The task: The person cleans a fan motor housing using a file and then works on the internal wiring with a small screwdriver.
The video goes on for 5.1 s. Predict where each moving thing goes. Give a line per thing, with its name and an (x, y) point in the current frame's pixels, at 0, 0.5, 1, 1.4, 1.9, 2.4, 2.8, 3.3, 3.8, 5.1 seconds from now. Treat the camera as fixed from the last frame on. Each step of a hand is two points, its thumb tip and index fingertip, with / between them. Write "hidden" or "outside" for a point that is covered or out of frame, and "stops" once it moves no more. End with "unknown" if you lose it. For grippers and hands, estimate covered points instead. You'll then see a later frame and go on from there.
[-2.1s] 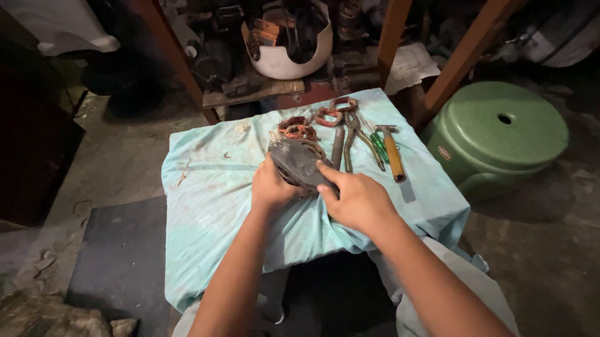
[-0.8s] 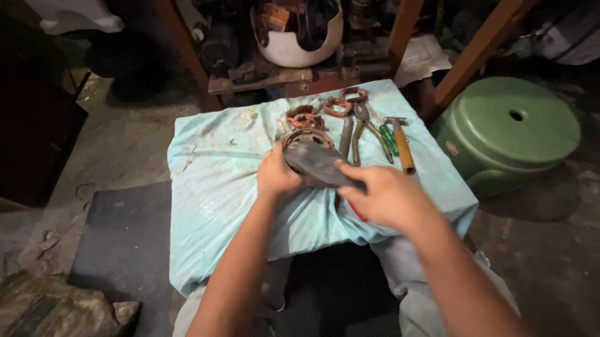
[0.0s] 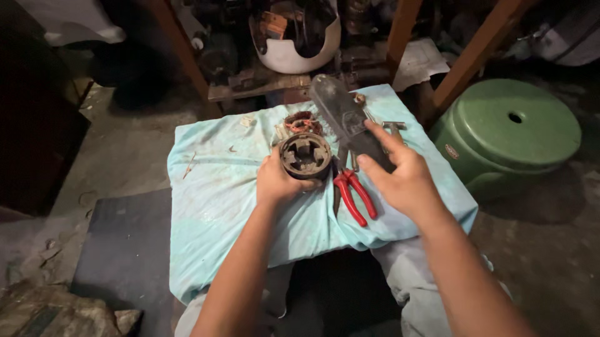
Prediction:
dark grey flat file tool: (349, 122) (329, 161) (338, 153) (337, 147) (342, 130) stops
green-handled screwdriver: (386, 137) (386, 137) (386, 137) (386, 137) (378, 128) (377, 120) (345, 154) (336, 152) (334, 151) (339, 150)
right hand: (363, 160)/(366, 125) (343, 189)/(342, 156) (353, 177)/(357, 151) (345, 175)/(351, 151) (381, 125)/(384, 113) (381, 142)/(395, 126) (349, 156)/(349, 148) (344, 160)/(342, 162) (348, 163)/(339, 154) (350, 164)/(346, 160)

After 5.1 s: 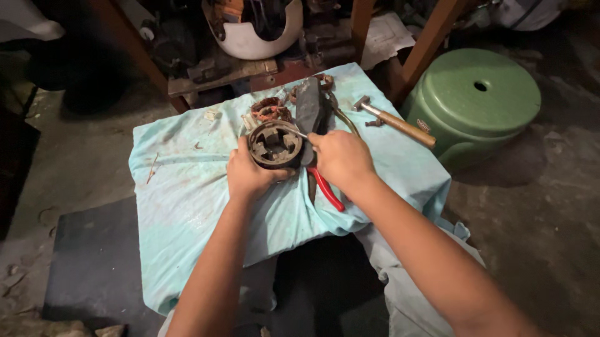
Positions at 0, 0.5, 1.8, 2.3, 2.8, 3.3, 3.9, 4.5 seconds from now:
green-handled screwdriver: (306, 137) (308, 137) (305, 136) (299, 136) (299, 139) (308, 137) (319, 138) (315, 138)
right hand: (319, 150)/(316, 146) (319, 149)/(314, 141) (316, 147)/(311, 146) (307, 144)/(300, 137) (309, 147)/(302, 138) (310, 141)/(309, 135) (320, 145)/(321, 136) (319, 145)/(321, 132)

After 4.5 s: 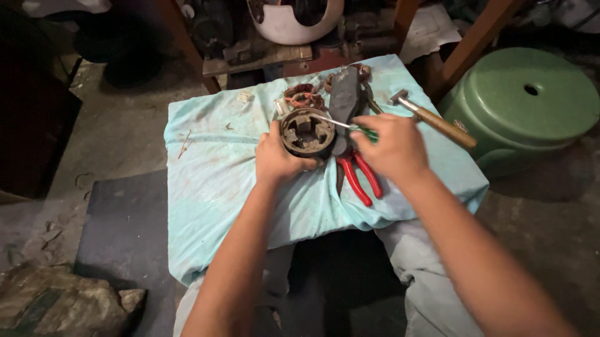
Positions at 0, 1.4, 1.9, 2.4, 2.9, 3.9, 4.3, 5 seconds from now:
green-handled screwdriver: (352, 127) (333, 134) (323, 134) (315, 133) (315, 149) (314, 158) (309, 157) (307, 156)
right hand: (356, 135)/(358, 121) (332, 134)/(333, 125) (327, 147)/(327, 133) (320, 148)/(318, 134) (327, 164)/(317, 150) (320, 170)/(318, 159) (316, 168)/(316, 160) (313, 164)/(313, 162)

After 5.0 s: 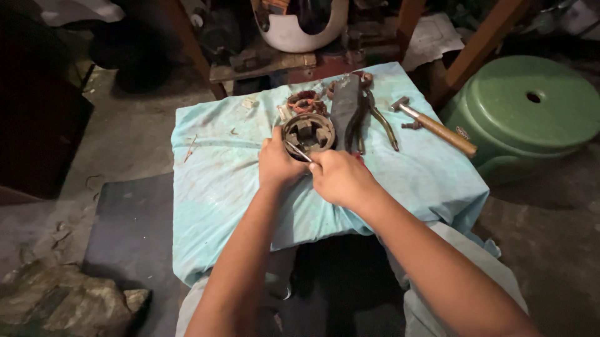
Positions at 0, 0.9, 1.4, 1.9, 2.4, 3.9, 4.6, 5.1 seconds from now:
green-handled screwdriver: (309, 160) (321, 165) (337, 145) (318, 134) (332, 127) (334, 117) (314, 107) (320, 96)
right hand: (315, 167)/(314, 166) (324, 161)/(322, 174) (336, 152)/(336, 139) (324, 140)/(330, 124) (342, 129)/(350, 116) (335, 124)/(344, 109) (311, 109)/(317, 96) (316, 89)/(318, 73)

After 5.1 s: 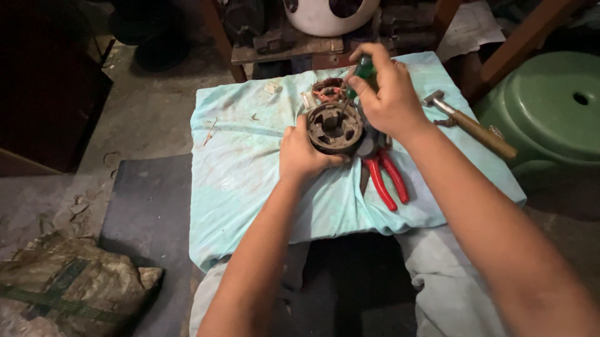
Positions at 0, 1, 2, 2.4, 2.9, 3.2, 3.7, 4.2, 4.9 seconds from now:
green-handled screwdriver: (356, 84) (367, 90) (373, 97) (374, 97) (376, 99) (375, 99) (376, 92) (381, 100) (361, 137)
right hand: (353, 77)/(358, 59) (367, 77)/(373, 55) (378, 87)/(388, 70) (379, 90)/(388, 72) (385, 89)/(395, 73) (386, 88)/(396, 74) (374, 87)/(384, 64) (366, 102)/(383, 79) (343, 142)/(363, 133)

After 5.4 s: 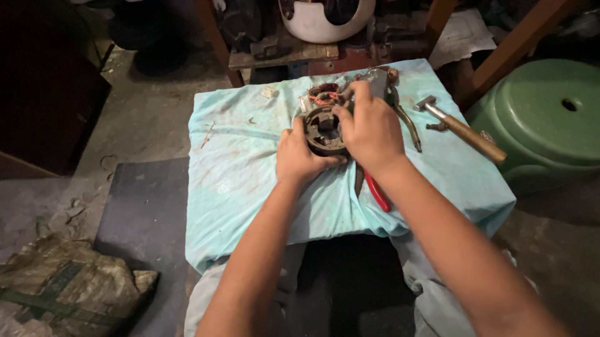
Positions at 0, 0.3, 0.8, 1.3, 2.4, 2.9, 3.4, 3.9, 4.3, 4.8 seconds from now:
green-handled screwdriver: (347, 107) (321, 135) (322, 130) (348, 116) (293, 98) (323, 69) (314, 78) (317, 79) (362, 109) (380, 135)
left hand: (340, 162)/(305, 124) (323, 143)/(304, 122) (333, 143)/(303, 121) (339, 160)/(304, 124) stops
right hand: (337, 106)/(351, 91) (315, 143)/(324, 127) (330, 146)/(326, 127) (339, 110)/(351, 98) (285, 106)/(288, 100) (307, 62)/(321, 50) (302, 69)/(315, 64) (306, 72)/(314, 73) (352, 108)/(366, 97) (372, 138)/(380, 127)

